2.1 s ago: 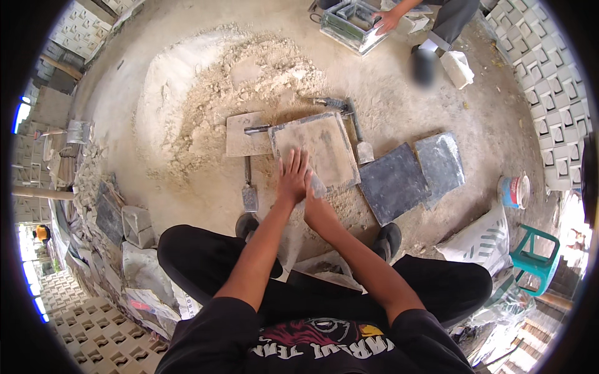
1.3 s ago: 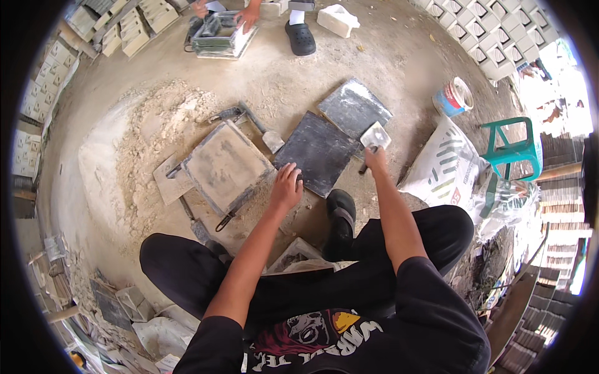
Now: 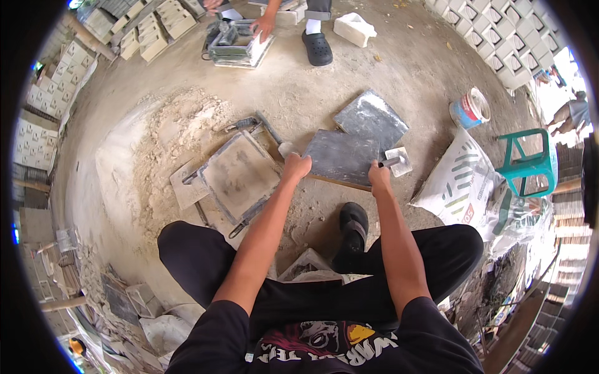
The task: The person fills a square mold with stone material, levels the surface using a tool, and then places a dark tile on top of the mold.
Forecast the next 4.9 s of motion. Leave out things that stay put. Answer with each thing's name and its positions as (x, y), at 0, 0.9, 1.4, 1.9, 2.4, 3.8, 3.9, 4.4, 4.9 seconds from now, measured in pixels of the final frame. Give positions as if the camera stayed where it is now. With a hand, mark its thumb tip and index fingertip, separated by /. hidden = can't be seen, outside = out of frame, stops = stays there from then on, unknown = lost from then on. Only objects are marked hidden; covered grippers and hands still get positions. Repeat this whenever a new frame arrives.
dark square tile: (342, 157) (285, 223) (289, 224) (281, 218) (251, 184) (270, 204) (256, 192) (221, 158) (283, 221)
left hand: (308, 155)/(298, 160) (260, 246)/(272, 247) (266, 247)/(277, 251) (258, 239)/(269, 245) (224, 201)/(235, 210) (242, 224)/(255, 233) (230, 211)/(242, 222) (191, 178)/(197, 185) (255, 241)/(267, 253)
right hand: (375, 158)/(374, 170) (313, 201)/(327, 204) (317, 204)/(330, 208) (309, 198)/(322, 201) (273, 162)/(289, 166) (292, 184)/(308, 186) (278, 173)/(296, 176) (237, 138)/(255, 138) (311, 204)/(317, 187)

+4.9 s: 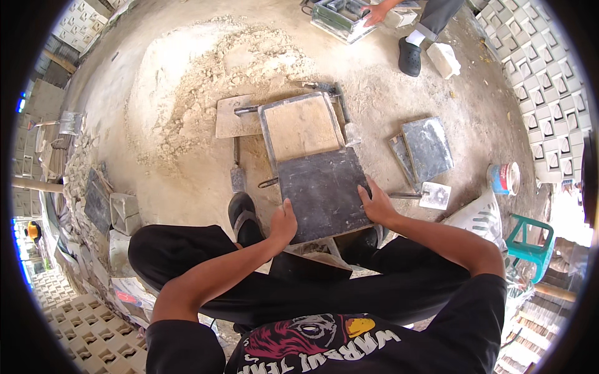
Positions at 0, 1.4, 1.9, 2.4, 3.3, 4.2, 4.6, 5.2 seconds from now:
rectangular metal trowel with dark handle: (430, 195) (430, 195) (430, 195) (430, 195) (430, 195) (430, 195) (447, 191) (448, 164)
dark square tile: (325, 194) (302, 139) (303, 129) (323, 196) (292, 100) (376, 118) stops
left hand: (288, 200)/(291, 217) (271, 146)/(271, 156) (268, 133)/(268, 149) (294, 209)/(293, 218) (255, 100)/(256, 113) (336, 164)/(332, 142) (375, 174)/(375, 167) (356, 144)/(356, 136)
right hand: (362, 189)/(370, 176) (337, 135)/(346, 125) (341, 125)/(350, 117) (361, 192)/(367, 178) (322, 90)/(328, 93) (383, 146)/(378, 147) (404, 175)/(403, 182) (416, 169)/(414, 173)

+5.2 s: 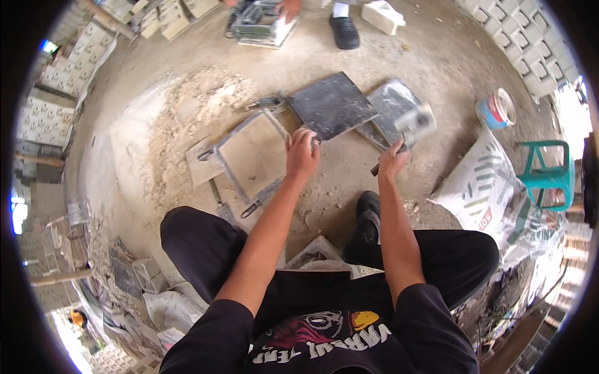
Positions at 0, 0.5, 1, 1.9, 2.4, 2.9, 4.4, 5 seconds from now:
rectangular metal trowel with dark handle: (412, 128) (227, 147) (244, 222) (208, 168) (245, 185) (232, 135) (282, 165) (245, 113)
left hand: (314, 143)/(312, 135) (221, 179)/(243, 172) (228, 178)/(245, 171) (219, 163)/(216, 157) (252, 163)/(242, 152) (260, 136)/(252, 127) (293, 175)/(284, 156) (260, 126)/(253, 115)
right hand: (394, 141)/(395, 145) (262, 141)/(271, 140) (304, 208)/(310, 201) (261, 177)/(265, 171) (298, 192)/(304, 188) (269, 153)/(274, 151) (311, 190)/(312, 175) (279, 137)/(279, 128)

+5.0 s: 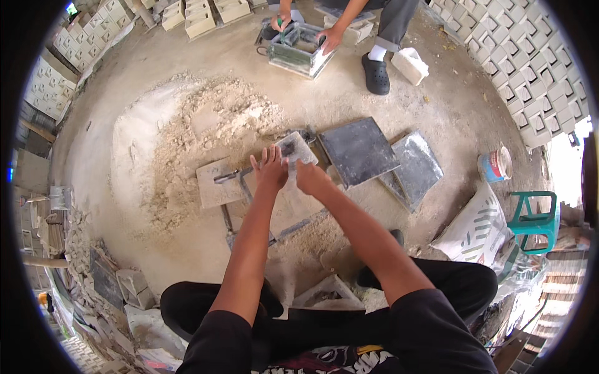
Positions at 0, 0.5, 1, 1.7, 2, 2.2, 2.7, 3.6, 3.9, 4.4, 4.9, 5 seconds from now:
rectangular metal trowel with dark handle: (296, 153) (325, 219) (288, 223) (340, 194) (317, 202) (323, 200) (286, 214) (308, 162) (329, 201) (359, 179) (360, 177) (357, 181)
left hand: (285, 160)/(276, 146) (311, 221)/(300, 207) (256, 206)/(245, 204) (269, 219)/(248, 210) (266, 216)/(250, 211) (266, 217)/(256, 212) (243, 208)/(260, 209) (248, 205)/(253, 205) (259, 199)/(251, 199) (333, 184)/(330, 165) (336, 196)/(330, 177) (336, 217)/(337, 201)
right hand: (304, 175)/(304, 166) (335, 239)/(334, 229) (302, 243)/(306, 234) (342, 217)/(347, 212) (324, 222)/(332, 225) (329, 219)/(336, 223) (299, 234)/(302, 230) (309, 181)/(313, 182) (341, 214)/(346, 220) (362, 197)/(361, 209) stops

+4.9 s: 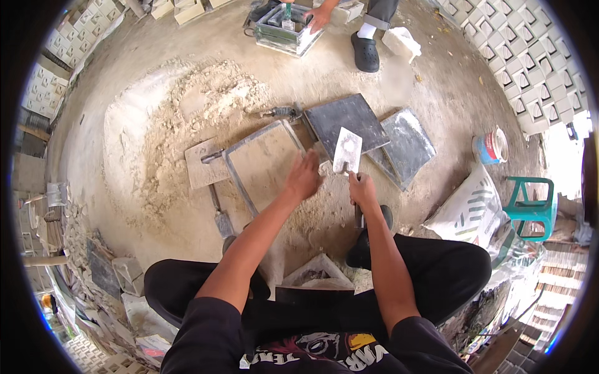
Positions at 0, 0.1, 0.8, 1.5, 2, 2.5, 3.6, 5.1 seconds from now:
rectangular metal trowel with dark handle: (347, 154) (345, 159) (298, 163) (266, 197) (301, 188) (283, 138) (244, 159) (251, 163)
left hand: (323, 175)/(317, 155) (324, 196)/(324, 179) (240, 188)/(245, 186) (227, 191)/(242, 179) (235, 187)/(240, 185) (238, 186)/(241, 187) (222, 190)/(240, 173) (226, 191)/(233, 183)
right hand: (351, 172)/(351, 186) (347, 173)/(347, 188) (306, 182)/(308, 184) (284, 213)/(287, 211) (312, 208)/(316, 207) (295, 157)/(298, 158) (258, 175)/(260, 177) (266, 179)/(269, 178)

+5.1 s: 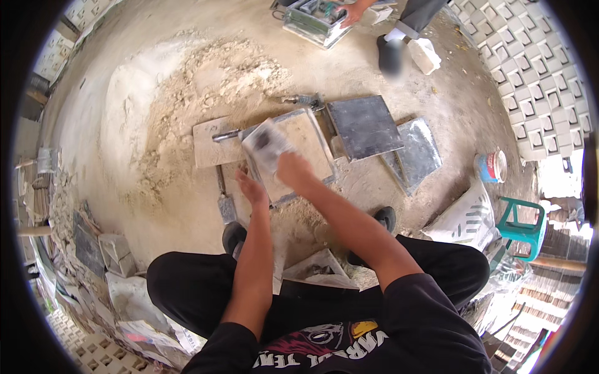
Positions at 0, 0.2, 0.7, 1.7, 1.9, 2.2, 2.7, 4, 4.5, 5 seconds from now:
rectangular metal trowel with dark handle: (270, 147) (297, 118) (329, 152) (309, 187) (313, 182) (287, 128) (313, 175) (285, 169) (275, 162) (300, 187)
left hand: (237, 172)/(243, 164) (234, 173)/(243, 164) (230, 172)/(252, 160) (274, 170)/(264, 158) (306, 177)/(300, 156) (280, 124)/(275, 105) (303, 170)/(297, 148) (275, 164)/(267, 141) (267, 159)/(261, 137) (291, 186)/(286, 165)
right hand: (284, 165)/(286, 165) (293, 140)/(296, 140) (330, 178)/(332, 180) (323, 205)/(330, 206) (326, 196)/(333, 196) (304, 142)/(307, 143) (325, 194)/(327, 194) (293, 185)/(296, 185) (283, 183)/(285, 183) (304, 215)/(309, 214)

